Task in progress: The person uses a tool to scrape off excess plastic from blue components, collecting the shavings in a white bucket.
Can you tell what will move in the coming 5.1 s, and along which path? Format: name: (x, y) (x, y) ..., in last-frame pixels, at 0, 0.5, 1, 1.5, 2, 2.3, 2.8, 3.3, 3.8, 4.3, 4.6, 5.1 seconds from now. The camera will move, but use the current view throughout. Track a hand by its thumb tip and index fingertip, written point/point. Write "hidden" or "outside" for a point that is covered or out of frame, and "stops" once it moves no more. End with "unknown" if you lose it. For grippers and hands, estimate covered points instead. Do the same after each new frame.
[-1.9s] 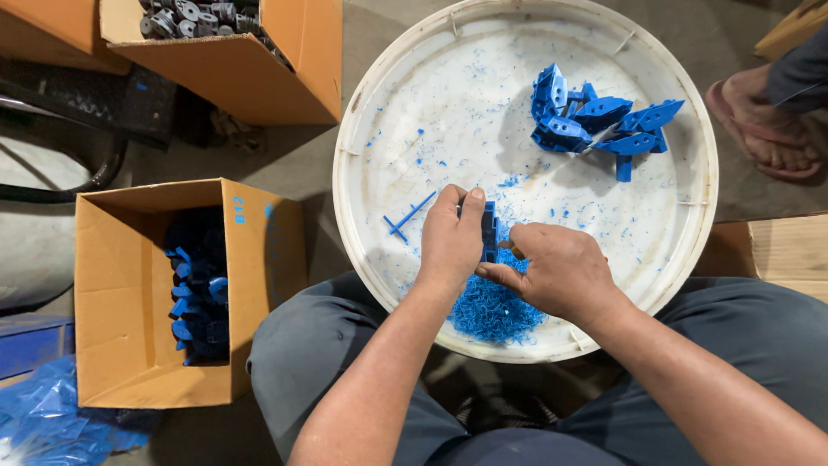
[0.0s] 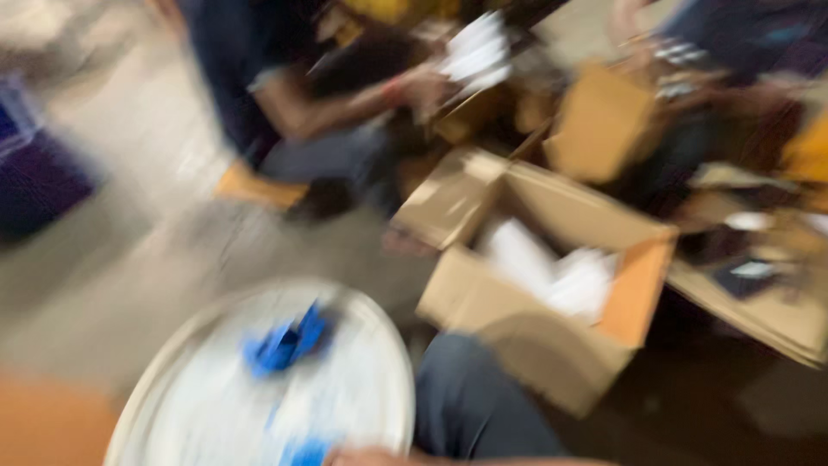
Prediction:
blue plastic component: hidden outside outside (332, 463) (308, 465) (307, 465) (307, 459) (322, 462) stops
yellow utility knife: hidden hidden (338, 441) (366, 423) (351, 445) (349, 444) (356, 446) (343, 446) (341, 451) (344, 453) (354, 456) (354, 439)
left hand: (297, 403)/(306, 400) (277, 452)/(293, 454) (307, 449)/(317, 450) (304, 447)/(315, 449) (283, 451)/(293, 459) (283, 456)/(290, 462) (288, 455)/(293, 456) (290, 444)/(303, 450) (294, 443)/(307, 450) (299, 441)/(310, 451) (299, 440)/(307, 449) (293, 452)/(307, 447)

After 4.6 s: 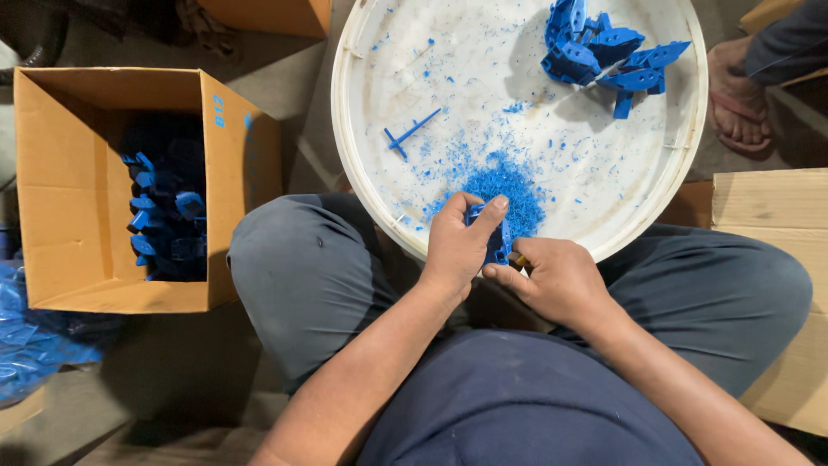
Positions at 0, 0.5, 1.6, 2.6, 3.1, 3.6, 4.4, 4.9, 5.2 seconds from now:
blue plastic component: (493, 237) (497, 236) (495, 236) (496, 236) (463, 219) (472, 231) (471, 238) stops
yellow utility knife: (519, 260) (536, 251) (522, 263) (525, 262) (511, 259) (492, 252) (490, 265) (492, 270) (485, 271)
left hand: (502, 200)/(492, 212) (488, 203)/(493, 210) (477, 191)/(484, 209) (478, 200)/(490, 217) (450, 193)/(448, 203) (462, 208)/(458, 214) (462, 211)/(456, 221) stops
right hand: (489, 273)/(526, 271) (499, 267)/(527, 259) (493, 269)/(525, 273) (510, 243)/(501, 235) (520, 280)/(503, 245) (506, 278)/(488, 244) (504, 291)/(485, 257) (505, 292)/(489, 263) (504, 298)/(484, 265)

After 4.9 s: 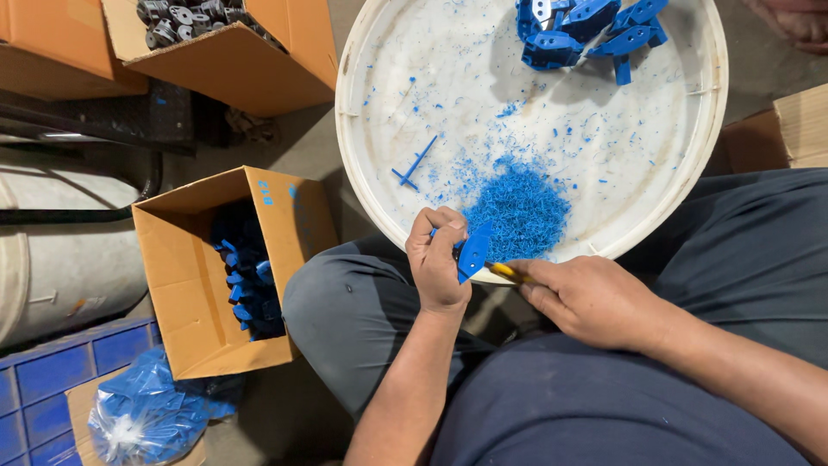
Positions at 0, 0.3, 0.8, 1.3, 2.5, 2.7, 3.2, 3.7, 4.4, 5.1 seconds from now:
blue plastic component: (472, 251) (473, 251) (474, 250) (469, 241) (477, 237) (478, 236) (477, 237) (483, 232) stops
yellow utility knife: (507, 272) (502, 275) (507, 270) (497, 269) (519, 255) (516, 261) (536, 263) (517, 248) (503, 249) hidden
left hand: (456, 226)/(451, 237) (458, 227)/(453, 239) (457, 224)/(453, 235) (452, 220)/(449, 226) (464, 218)/(459, 225) (465, 219)/(459, 226) (462, 218)/(457, 229) (466, 213)/(461, 225) (464, 215)/(459, 228) (465, 209)/(469, 209)
right hand: (525, 291)/(504, 264) (527, 297)/(502, 268) (525, 293)/(506, 265) (528, 291)/(502, 258) (532, 271)/(506, 237) (529, 278)/(501, 247) (536, 281)/(512, 241) (538, 271)/(502, 230) (538, 272)/(496, 243) (545, 241)/(515, 208)

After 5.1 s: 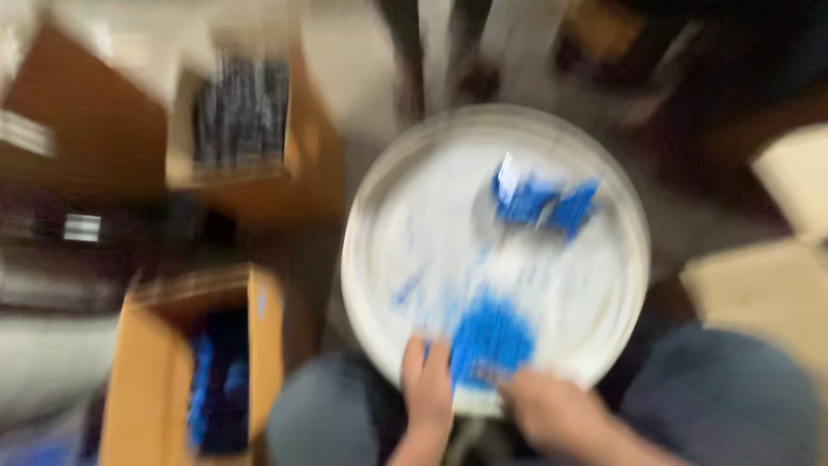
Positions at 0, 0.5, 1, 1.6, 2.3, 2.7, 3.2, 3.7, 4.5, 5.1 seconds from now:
blue plastic component: (458, 362) hidden hidden (474, 344) (474, 362) (479, 374) (483, 377) (480, 373) (482, 371) (478, 364)
yellow utility knife: hidden hidden hidden (509, 345) (516, 368) (510, 386) (505, 383) (503, 381) (503, 371) (508, 364)

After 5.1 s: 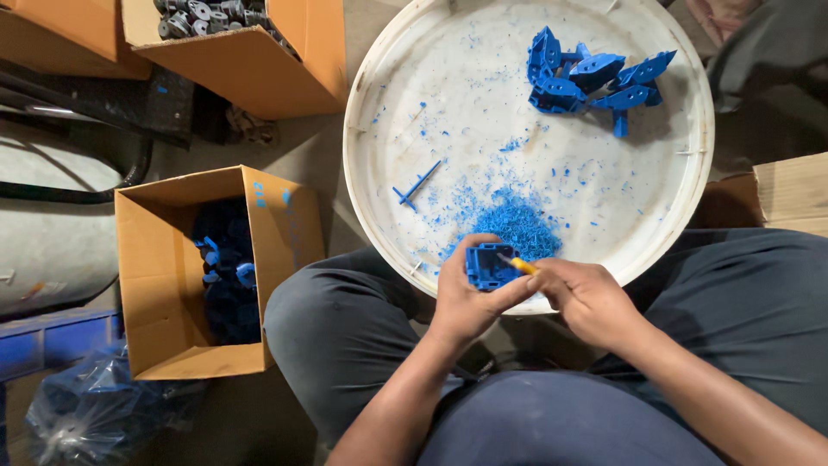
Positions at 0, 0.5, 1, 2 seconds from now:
left hand: (536, 284)/(502, 244) (528, 299)/(499, 242) stops

